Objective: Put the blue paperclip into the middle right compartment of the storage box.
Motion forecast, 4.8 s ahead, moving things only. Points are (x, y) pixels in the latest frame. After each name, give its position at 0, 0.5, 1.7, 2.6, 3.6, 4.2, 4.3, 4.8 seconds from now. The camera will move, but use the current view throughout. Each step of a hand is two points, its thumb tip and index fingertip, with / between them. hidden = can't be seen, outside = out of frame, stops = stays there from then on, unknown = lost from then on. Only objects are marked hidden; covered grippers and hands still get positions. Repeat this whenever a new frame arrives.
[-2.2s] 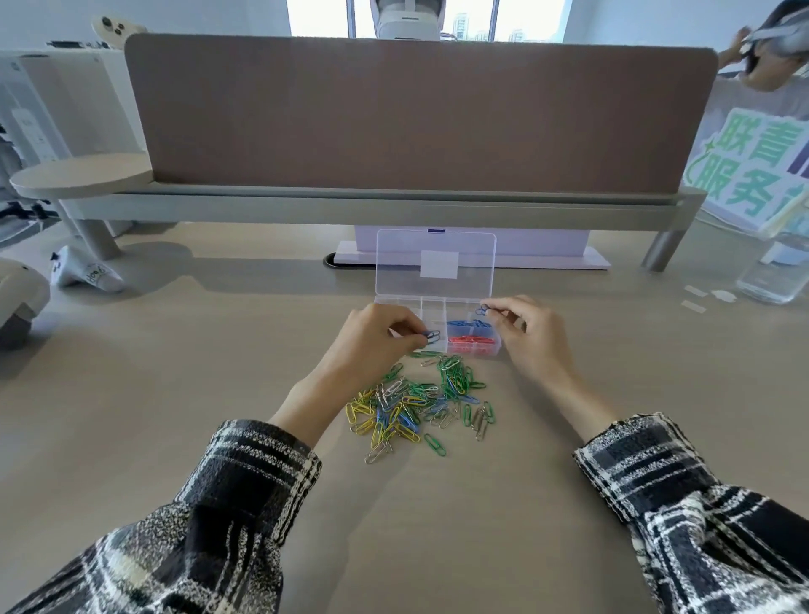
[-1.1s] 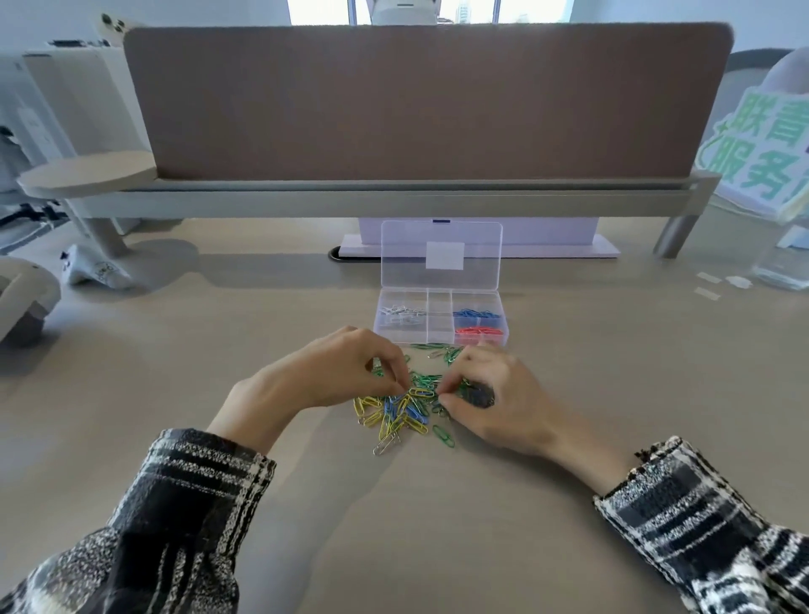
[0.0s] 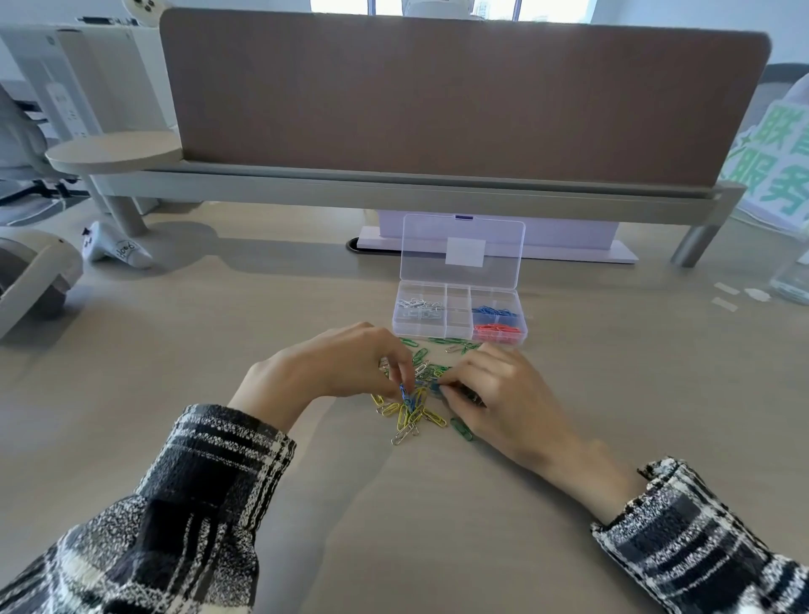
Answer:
blue paperclip: hidden hidden (405, 389) (414, 387) (415, 365) (440, 324) (458, 315) (496, 308)
blue paperclip: hidden hidden hidden (439, 398) (440, 403) (501, 310) (504, 307) hidden
left hand: (402, 392)/(416, 390) (417, 387)/(417, 389) (418, 375)/(418, 376) (407, 382)/(411, 382) (413, 362)/(414, 364) (430, 318)/(444, 324) (447, 304)/(461, 310) (489, 301)/(497, 295)
right hand: (447, 383)/(448, 385) (457, 377)/(448, 367) (438, 399)/(438, 384) (437, 398)/(444, 391) (443, 405)/(448, 405) (510, 314)/(500, 308) (516, 306)/(506, 300) (537, 308)/(529, 299)

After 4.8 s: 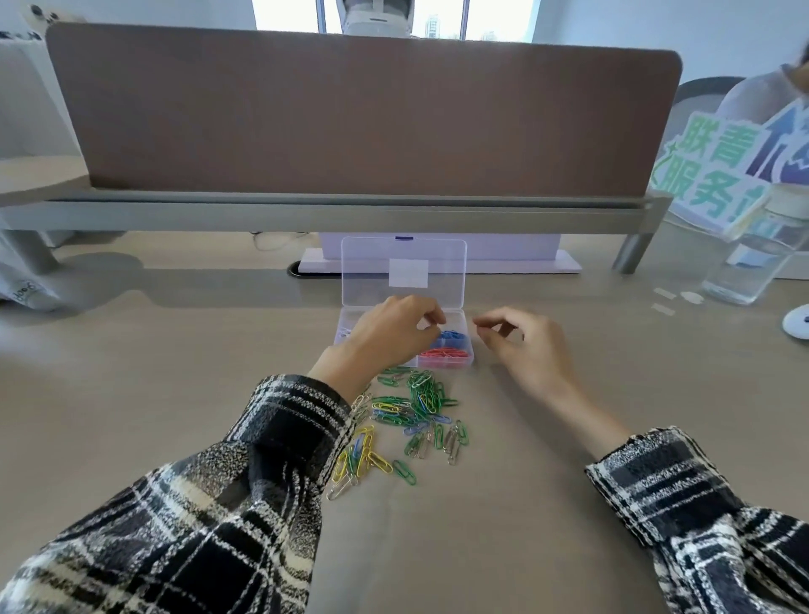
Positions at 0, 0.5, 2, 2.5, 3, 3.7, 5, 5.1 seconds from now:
blue paperclip: hidden hidden hidden (379, 415) (378, 422) (374, 420) (398, 402) (400, 400)
left hand: (434, 324)/(443, 317) (372, 420)/(376, 420) (366, 408)/(367, 411) (375, 412)/(383, 407) (373, 413)/(376, 412) (368, 407)/(371, 406) (398, 404)/(398, 404) (393, 399)/(391, 401)
right hand: (482, 329)/(473, 321) (426, 424)/(414, 424) (420, 421)/(411, 411) (414, 431)/(414, 427) (420, 424)/(418, 419) (421, 423)/(417, 419) (400, 408)/(405, 395) (407, 396)/(411, 390)

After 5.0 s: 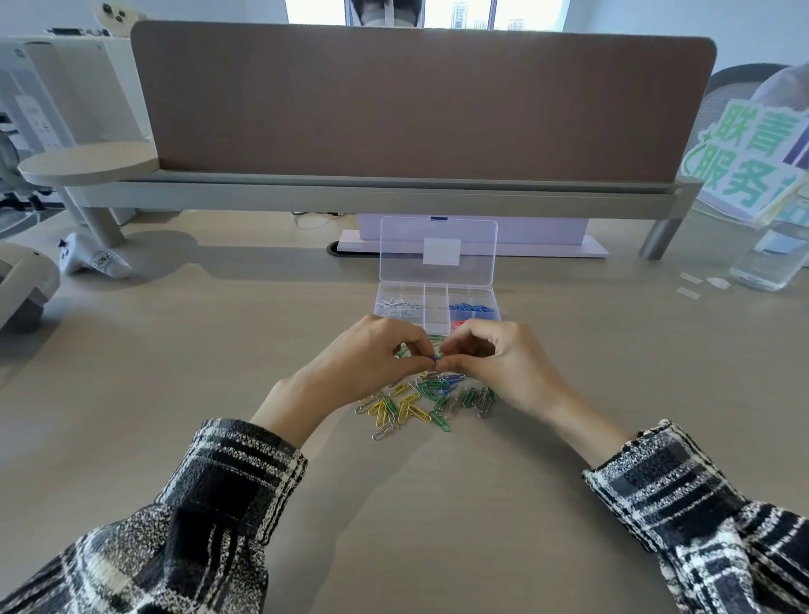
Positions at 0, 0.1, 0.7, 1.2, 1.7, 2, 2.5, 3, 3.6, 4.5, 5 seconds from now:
blue paperclip: (435, 360) (436, 359) (432, 360) (430, 360) (438, 356) (437, 343) (423, 339) (438, 321) (479, 302) hidden hidden
blue paperclip: hidden (448, 379) (450, 380) (444, 358) (438, 351) (437, 341) (424, 338) (438, 319) (479, 300) hidden hidden
blue paperclip: hidden hidden hidden (445, 389) (445, 389) (445, 389) (445, 389) (452, 384) (497, 304) hidden hidden
left hand: (435, 362)/(435, 362) (431, 358)/(429, 359) (425, 355)/(424, 355) (422, 356)/(422, 354) (436, 360)/(434, 360) (429, 343)/(426, 350) (416, 342)/(415, 346) (429, 320)/(428, 323) (472, 295)/(469, 297) (448, 343)/(452, 338) (451, 353)/(452, 349)
right hand: (437, 365)/(441, 354) (443, 355)/(447, 350) (455, 375)/(459, 378) (449, 353)/(454, 362) (445, 347)/(443, 347) (449, 333)/(446, 328) (448, 385)/(447, 383) (457, 384)/(460, 387) (505, 304)/(499, 298) (457, 353)/(463, 349) (464, 350)/(453, 346)

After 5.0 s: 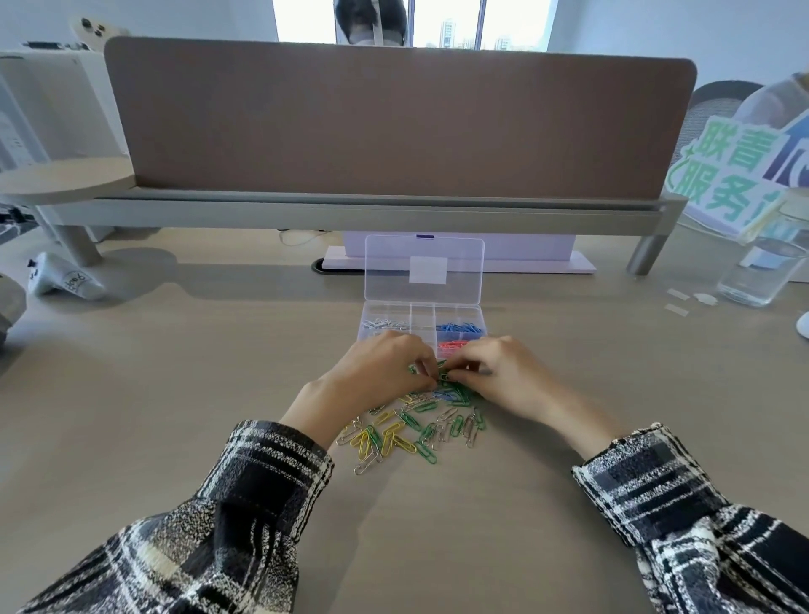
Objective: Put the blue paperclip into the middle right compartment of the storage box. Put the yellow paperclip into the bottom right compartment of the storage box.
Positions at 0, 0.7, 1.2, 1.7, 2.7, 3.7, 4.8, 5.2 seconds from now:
blue paperclip: (446, 395) (450, 396) (451, 374) (463, 326) hidden hidden hidden hidden
yellow paperclip: hidden hidden hidden hidden hidden (382, 424) (362, 399) (417, 337)
left hand: (437, 377)/(438, 372) (448, 392)/(442, 389) (445, 369)/(443, 370) (357, 349)/(358, 356) (334, 366)/(349, 358) (348, 413)/(336, 419) (358, 395)/(358, 382) (342, 382)/(347, 376)
right hand: (451, 374)/(440, 369) (457, 381)/(451, 372) (455, 378)/(457, 370) (468, 325)/(463, 318) (400, 395)/(398, 381) (381, 424)/(378, 418) (361, 399)/(359, 399) (423, 338)/(421, 341)

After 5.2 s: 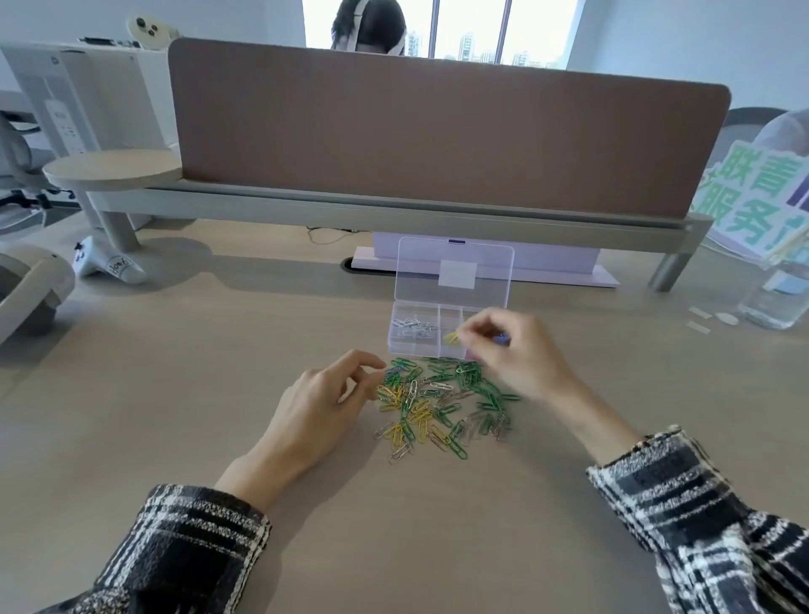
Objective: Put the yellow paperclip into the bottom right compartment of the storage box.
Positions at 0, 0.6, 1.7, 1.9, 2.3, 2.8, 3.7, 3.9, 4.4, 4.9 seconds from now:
yellow paperclip: (451, 337) hidden (478, 322) stops
small bunch of yellow paperclips: hidden hidden (396, 433) (396, 433) (402, 434) (399, 436) (421, 413) stops
left hand: (380, 375)/(384, 370) (379, 399)/(384, 391) (394, 401)/(385, 401) (389, 396)/(381, 397) (392, 429)/(406, 424) (399, 429)/(399, 426) (414, 411)/(416, 408) (415, 410)/(417, 410) (428, 427)/(422, 416) (427, 416)/(419, 411)
right hand: (458, 338)/(456, 340) (444, 359)/(440, 358) (423, 408)/(419, 403) (436, 400)/(428, 393) (441, 426)/(427, 423) (442, 422)/(428, 422) (441, 398)/(446, 397) (436, 409)/(427, 401) (424, 411)/(414, 394) (429, 409)/(422, 410)

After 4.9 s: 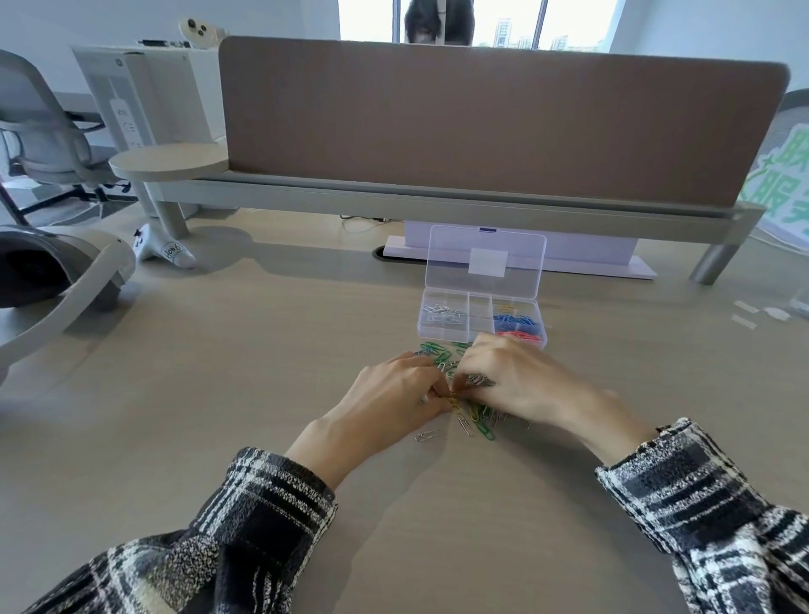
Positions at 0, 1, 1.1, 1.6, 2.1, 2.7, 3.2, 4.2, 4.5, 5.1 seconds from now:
small bunch of yellow paperclips: (451, 399) (452, 362) (439, 352) (425, 353) stops
yellow paperclip: hidden hidden hidden hidden hidden (453, 379) (451, 385) (460, 385) (467, 392) (465, 392)
left hand: (455, 396)/(447, 392) (449, 366)/(443, 365) (435, 354)/(430, 354) (424, 348)/(419, 352) stops
right hand: (457, 390)/(450, 391) (493, 364)/(488, 350) (481, 373)/(476, 361) (446, 383)/(444, 361) (456, 362)/(458, 359) (454, 379)/(455, 375) (449, 386)/(447, 379) (460, 394)/(452, 378) (460, 393)/(453, 371) (466, 395)/(469, 388)

